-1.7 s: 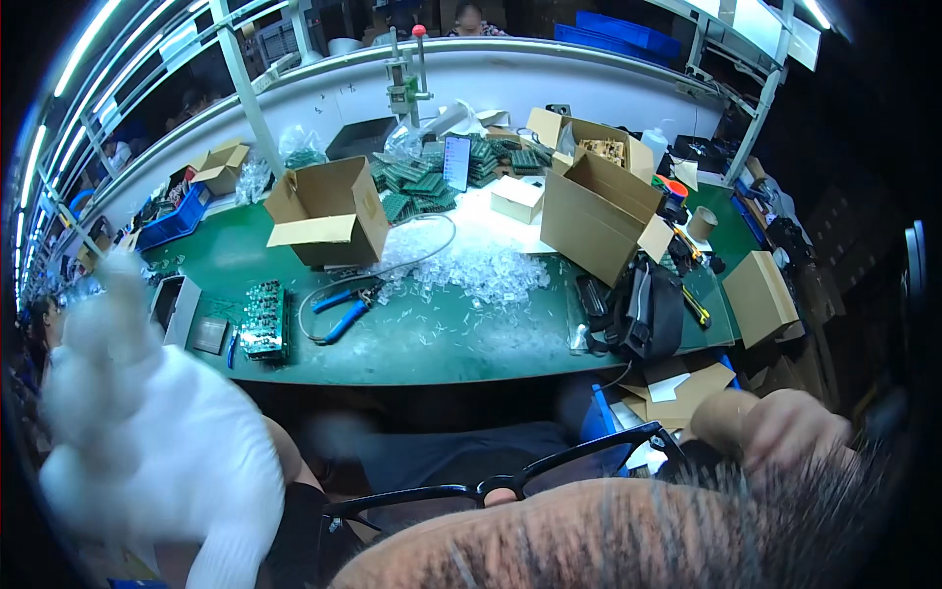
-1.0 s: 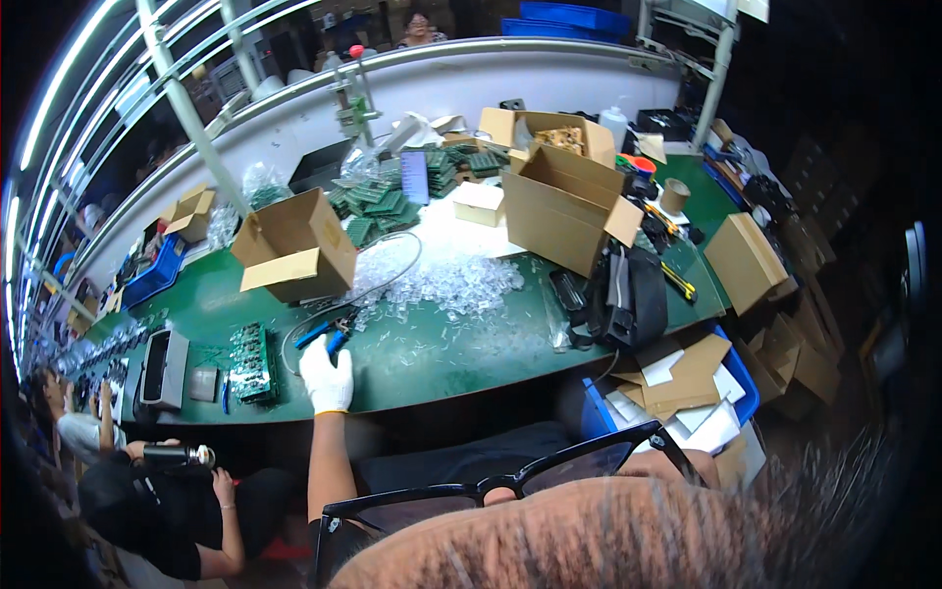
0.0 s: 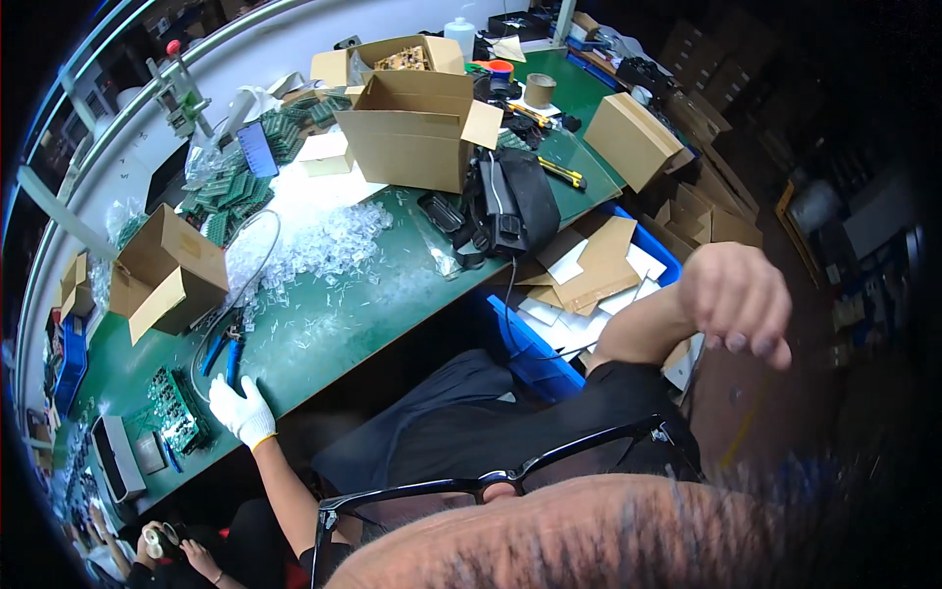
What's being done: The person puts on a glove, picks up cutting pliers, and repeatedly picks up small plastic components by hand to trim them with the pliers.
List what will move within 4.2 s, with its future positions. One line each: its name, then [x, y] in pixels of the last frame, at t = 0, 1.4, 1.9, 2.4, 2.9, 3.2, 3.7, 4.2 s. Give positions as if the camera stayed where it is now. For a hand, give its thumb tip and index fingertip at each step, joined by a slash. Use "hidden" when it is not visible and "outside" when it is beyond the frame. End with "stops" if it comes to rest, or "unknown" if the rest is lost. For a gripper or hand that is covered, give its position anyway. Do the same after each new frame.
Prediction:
left hand: [241, 381]/[216, 378] [369, 412]/[366, 419] [334, 344]/[332, 349] [337, 332]/[335, 336] [357, 363]/[353, 364] [385, 411]/[389, 408] [238, 370]/[204, 349] [242, 366]/[226, 359]
right hand: [777, 353]/[747, 338] [301, 361]/[314, 353] [307, 349]/[317, 348] [304, 347]/[314, 346] [304, 346]/[313, 344] [303, 343]/[308, 341] [296, 339]/[299, 338] [300, 339]/[299, 335]

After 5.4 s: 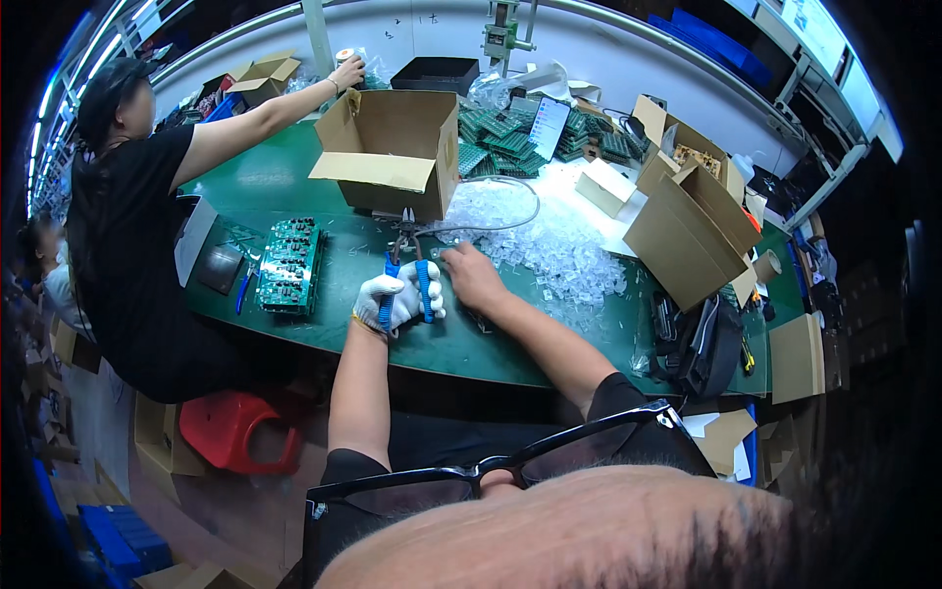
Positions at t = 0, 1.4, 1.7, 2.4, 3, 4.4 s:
blue-handled cutting pliers: [408, 269] [456, 306] [461, 311] [467, 314] [469, 314] [426, 296]
left hand: [393, 282]/[434, 268] [464, 338]/[452, 310] [463, 343]/[454, 311] [466, 343]/[458, 309] [469, 336]/[459, 323] [443, 319]/[446, 297]
right hand: [447, 267]/[446, 257] [496, 284]/[493, 272] [500, 283]/[495, 274] [502, 284]/[501, 278] [505, 283]/[504, 277] [499, 275]/[493, 271]

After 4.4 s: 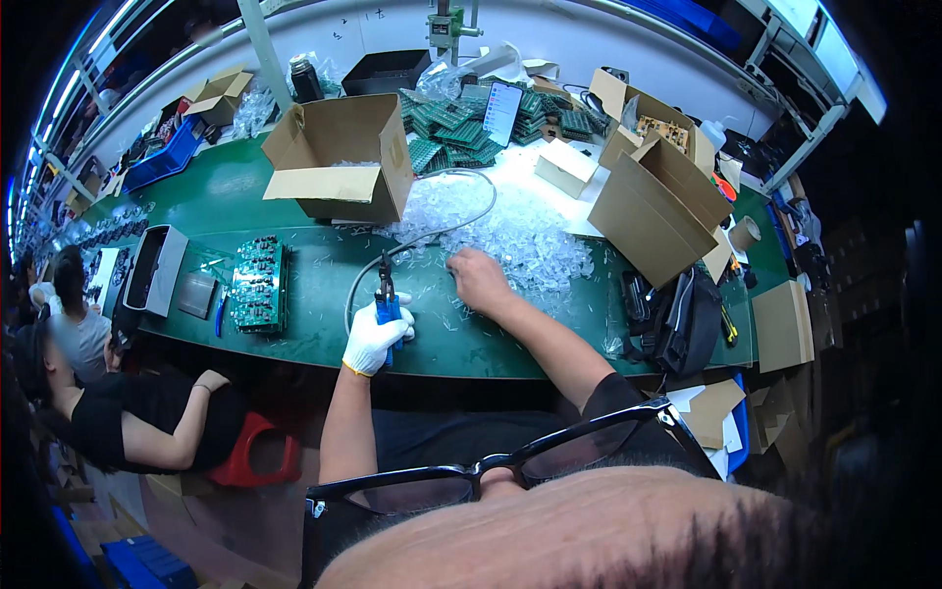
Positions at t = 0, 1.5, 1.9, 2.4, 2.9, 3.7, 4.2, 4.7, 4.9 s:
blue-handled cutting pliers: [387, 302] [425, 313] [436, 311] [428, 311] [432, 314] [433, 314] [435, 314] [398, 304] [397, 304]
small clear plastic component: hidden [463, 281] [467, 280] [464, 284] [464, 285] [461, 284] [464, 285] [458, 292] [448, 306]
left hand: [406, 323]/[407, 300] [428, 337]/[424, 313] [434, 338]/[428, 316] [432, 341]/[426, 312] [431, 336]/[426, 321] [438, 341]/[427, 325] [436, 339]/[426, 329] [412, 325]/[420, 314] [409, 325]/[419, 312]
right hand: [460, 271]/[454, 267] [473, 275]/[469, 267] [481, 280]/[477, 272] [471, 288]/[472, 261] [470, 290]/[470, 264] [470, 287]/[472, 261] [470, 289]/[473, 261] [460, 295]/[461, 275] [450, 310]/[452, 292]

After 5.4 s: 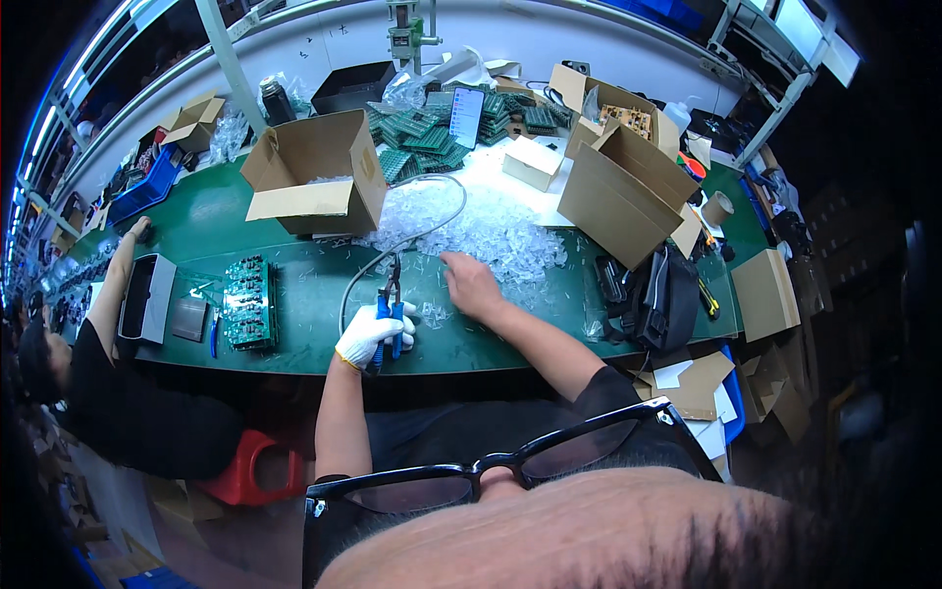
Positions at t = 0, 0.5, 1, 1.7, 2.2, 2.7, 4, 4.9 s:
blue-handled cutting pliers: [390, 305] [393, 304] [414, 313] [420, 318] [382, 307] [385, 306] [404, 308] [417, 313]
left hand: [401, 322]/[411, 309] [405, 323]/[413, 311] [417, 342]/[410, 328] [419, 341]/[409, 336] [391, 322]/[403, 308] [396, 321]/[408, 309] [415, 330]/[417, 317] [422, 339]/[414, 332]
right hand: [444, 276]/[440, 262] [458, 266]/[450, 248] [455, 282]/[465, 252] [455, 288]/[462, 260] [444, 297]/[446, 276] [442, 251]/[438, 241] [456, 268]/[453, 267] [451, 276]/[447, 270]

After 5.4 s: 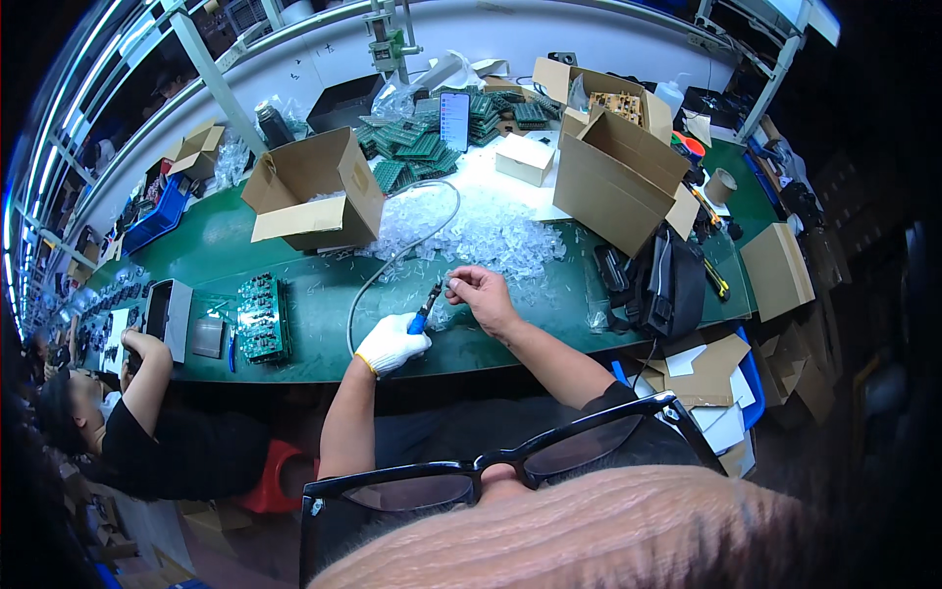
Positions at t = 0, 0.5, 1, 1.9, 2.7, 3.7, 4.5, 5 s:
blue-handled cutting pliers: [421, 318] [421, 320] [417, 321] [407, 321] [394, 318] [419, 322] [401, 320] [404, 316]
small clear plastic component: hidden hidden hidden hidden hidden [446, 283] [440, 308] hidden
left hand: [429, 341]/[426, 334] [428, 340]/[429, 333] [427, 343]/[428, 332] [422, 337]/[426, 329] [404, 330]/[417, 318] [429, 343]/[430, 339] [414, 332]/[419, 326] [418, 331]/[424, 324]
right hand: [451, 279]/[447, 274] [451, 280]/[447, 276] [447, 282]/[443, 277] [455, 286]/[452, 280] [455, 274]/[452, 269] [448, 283]/[449, 277] [443, 304]/[445, 298] [450, 255]/[441, 246]

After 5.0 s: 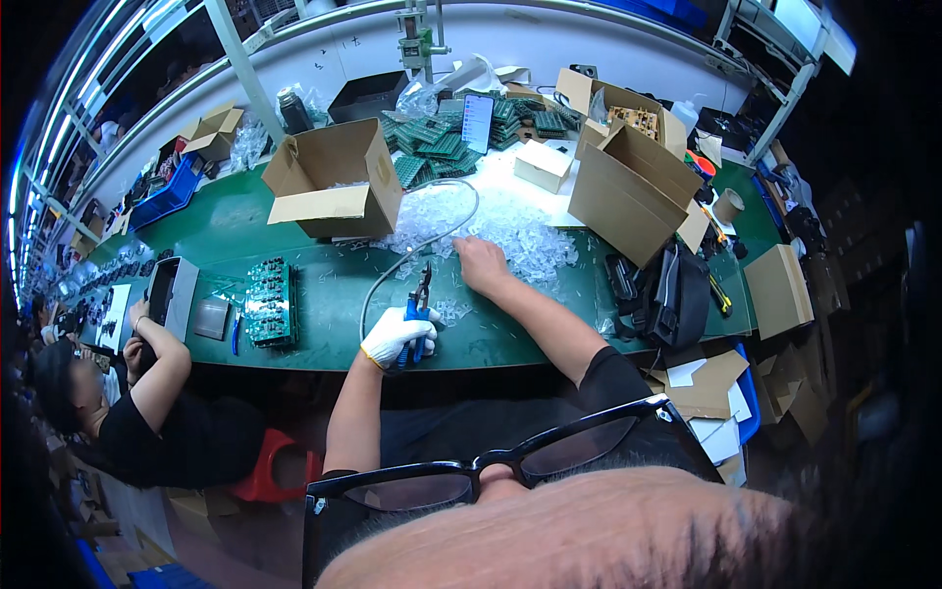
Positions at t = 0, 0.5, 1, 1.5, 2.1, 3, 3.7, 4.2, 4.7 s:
small clear plastic component: hidden hidden hidden hidden hidden [456, 251] [468, 289] [455, 293] [458, 292]
left hand: [431, 326]/[436, 319] [433, 328]/[440, 322] [437, 331]/[444, 324] [437, 332]/[444, 324] [426, 320]/[435, 315] [427, 318]/[437, 314] [428, 334]/[420, 310] stops
right hand: [465, 254]/[457, 246] [461, 267]/[463, 250] [458, 269]/[460, 251] [457, 268]/[461, 252] [461, 293]/[464, 280] [458, 255]/[456, 253] [470, 287]/[466, 283] [469, 287]/[466, 286] [464, 289]/[457, 286]

